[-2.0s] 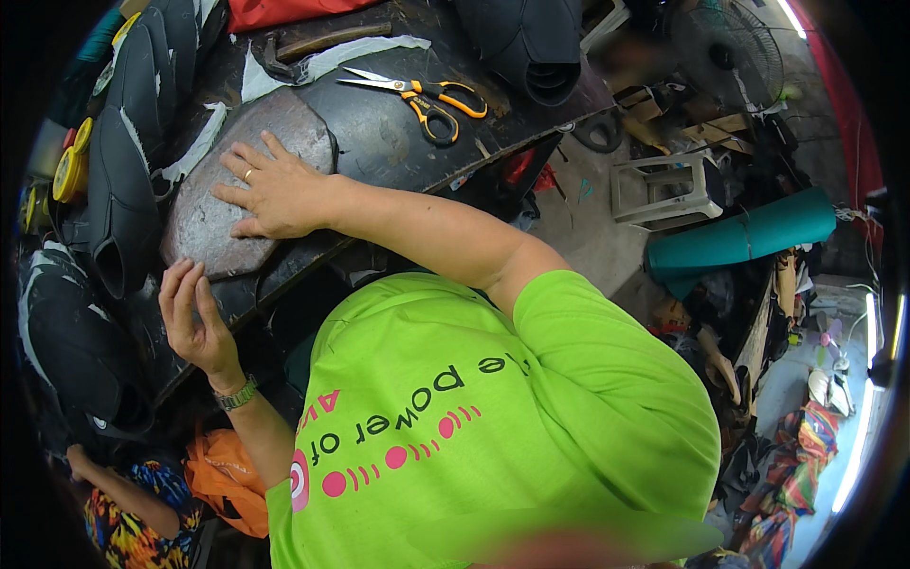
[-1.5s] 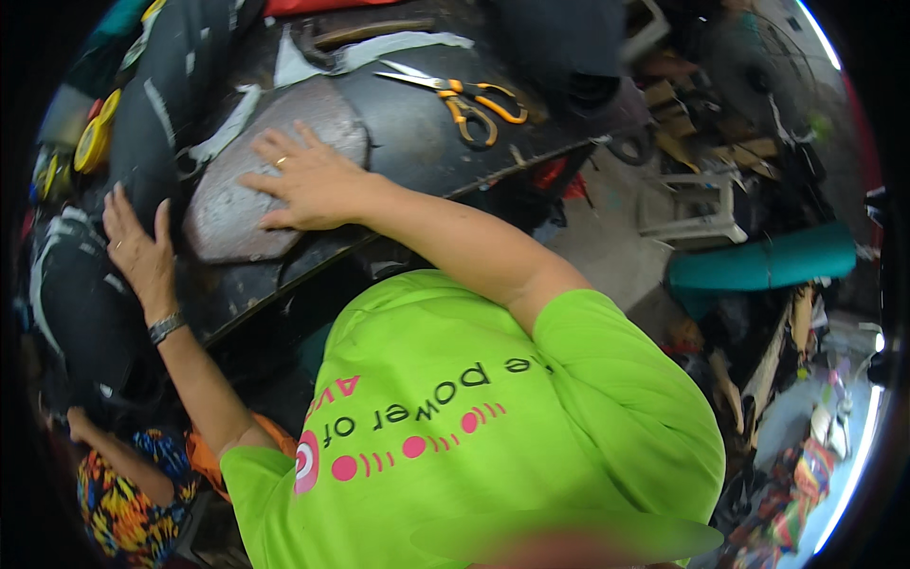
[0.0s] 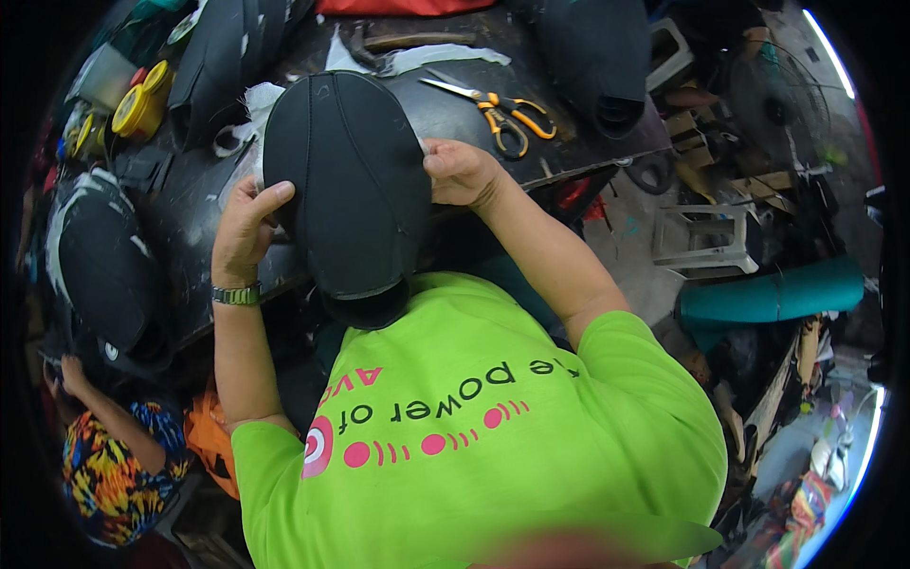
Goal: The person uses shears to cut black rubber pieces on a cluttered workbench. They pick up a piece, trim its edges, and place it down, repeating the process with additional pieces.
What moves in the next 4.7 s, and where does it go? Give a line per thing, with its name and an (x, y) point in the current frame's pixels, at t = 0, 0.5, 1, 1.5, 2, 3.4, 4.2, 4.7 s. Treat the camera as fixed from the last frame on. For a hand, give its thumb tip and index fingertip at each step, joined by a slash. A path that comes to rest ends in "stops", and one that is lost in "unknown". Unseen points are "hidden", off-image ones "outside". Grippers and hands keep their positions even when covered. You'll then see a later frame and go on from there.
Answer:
black rubber shoe upper with white lining: (348, 192) (367, 195) (325, 226) (299, 229) (277, 223) (286, 208) (284, 209) (281, 215)
orange and black handled shears: (492, 104) (492, 104) (492, 104) (492, 102) (374, 234) (371, 243) (370, 234) (363, 216)
left hand: (287, 186)/(298, 177) (333, 155)/(341, 112) (304, 151)/(303, 116) (245, 164)/(242, 139) (203, 186)/(209, 167) (194, 166)/(182, 150) (197, 170)/(185, 153) (205, 163)/(195, 145)
right hand: (422, 162)/(368, 157) (414, 94)/(375, 103) (411, 116)/(403, 95) (521, 128)/(523, 115) (408, 276)/(378, 240) (400, 289)/(385, 263) (397, 270)/(388, 254) (389, 247)/(387, 237)

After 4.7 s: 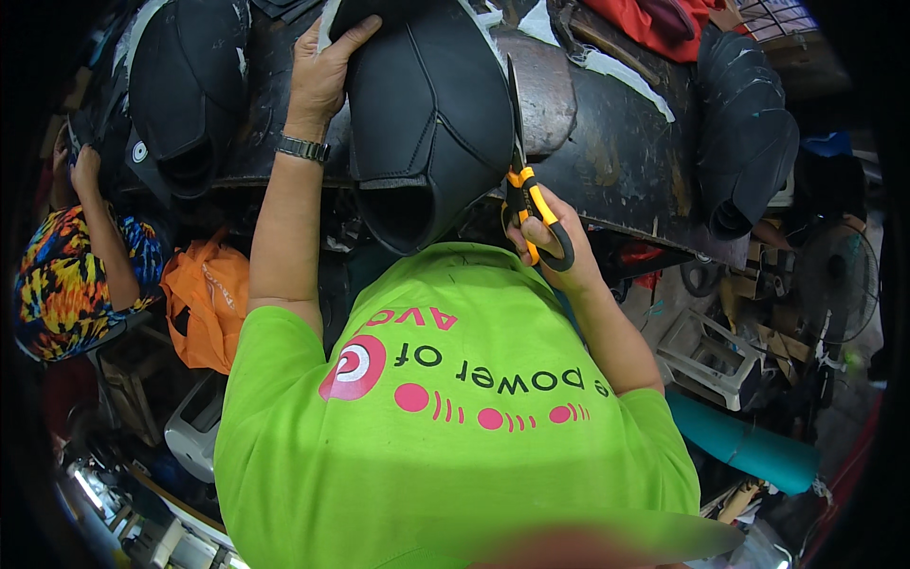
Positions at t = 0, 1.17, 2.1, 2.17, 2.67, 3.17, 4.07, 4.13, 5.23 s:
black rubber shoe upper with white lining: (428, 121) (444, 130) (451, 139) (452, 141) (451, 150) (447, 148) (444, 159) (442, 160) (453, 182)
orange and black handled shears: (520, 176) (539, 178) (533, 192) (537, 188) (542, 183) (540, 179) (559, 185) (560, 187) (577, 205)
left hand: (372, 23)/(370, 0) (441, 29)/outside (444, 50)/(457, 22) (449, 56)/(463, 27) (455, 62)/(468, 36) (451, 62)/(465, 38) (464, 86)/(490, 57) (464, 89)/(490, 58) (483, 135)/(514, 102)
right hand: (515, 217)/(508, 204) (535, 221)/(513, 202) (547, 226)/(504, 206) (549, 232)/(503, 207) (531, 226)/(505, 195) (546, 225)/(506, 201) (560, 230)/(530, 198) (565, 235)/(537, 197) (591, 252)/(553, 209)

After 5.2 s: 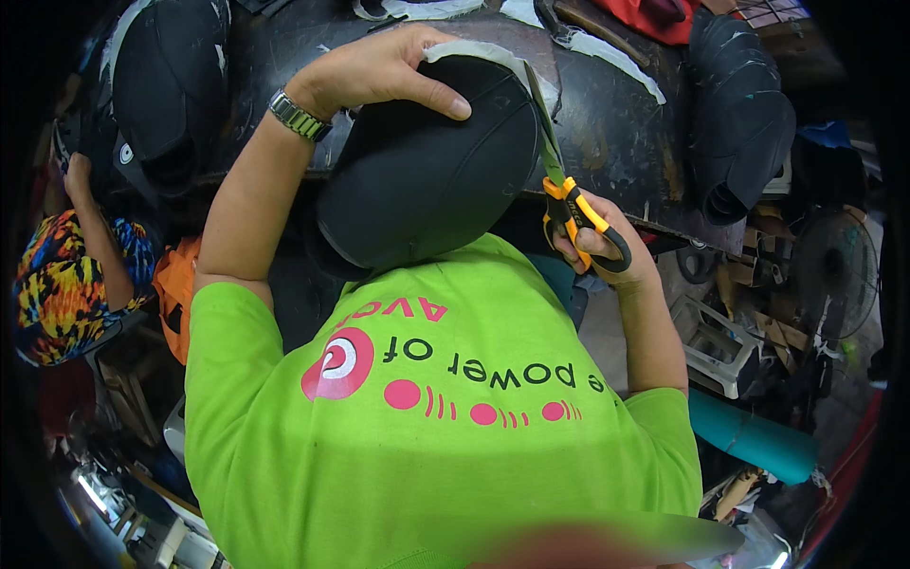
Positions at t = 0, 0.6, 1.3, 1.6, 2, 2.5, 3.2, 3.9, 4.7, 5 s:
black rubber shoe upper with white lining: (431, 168) (425, 186) (429, 195) (431, 203) (428, 197) (436, 197) (472, 76) (464, 82) (414, 87) (405, 88)
orange and black handled shears: (560, 188) (586, 196) (597, 197) (592, 196) (622, 149) (627, 127) stops
left hand: (460, 119)/(492, 84) (474, 158)/(490, 134) (479, 174)/(500, 147) (489, 185)/(542, 142) (476, 177)/(535, 130) (490, 189)/(571, 143) (465, 223)/(470, 208) (479, 133)/(482, 117) (448, 155)/(445, 143) (432, 143)/(444, 123)
right hand: (575, 237)/(538, 193) (604, 242)/(596, 222) (622, 245)/(611, 225) (614, 246)/(612, 225) (622, 191)/(646, 183) (575, 228)/(552, 172) (520, 102)/(491, 125) (499, 152)/(478, 185) (630, 164)/(647, 163) (623, 162)/(618, 155)

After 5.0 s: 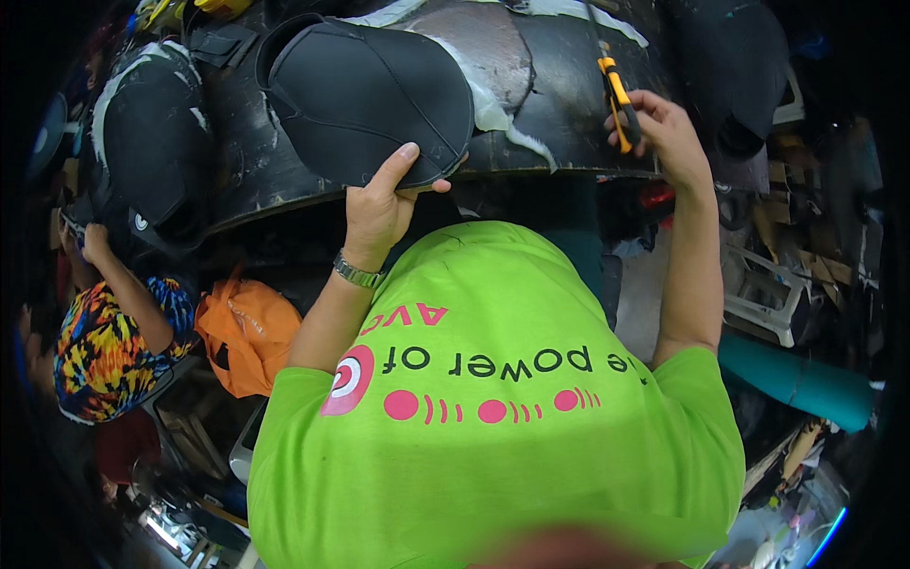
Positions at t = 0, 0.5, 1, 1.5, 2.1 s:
black rubber shoe upper with white lining: (370, 100) (346, 101) (353, 112) stops
orange and black handled shears: (609, 71) (504, 191) (472, 148) stops
left hand: (409, 144)/(419, 122) (389, 130)/(397, 108) (402, 144)/(416, 128) (408, 146)/(425, 133) (410, 147)/(421, 130)
right hand: (616, 116)/(611, 110) (521, 225)/(514, 226) (503, 164)/(476, 204) (509, 168)/(490, 205) (518, 169)/(483, 205)

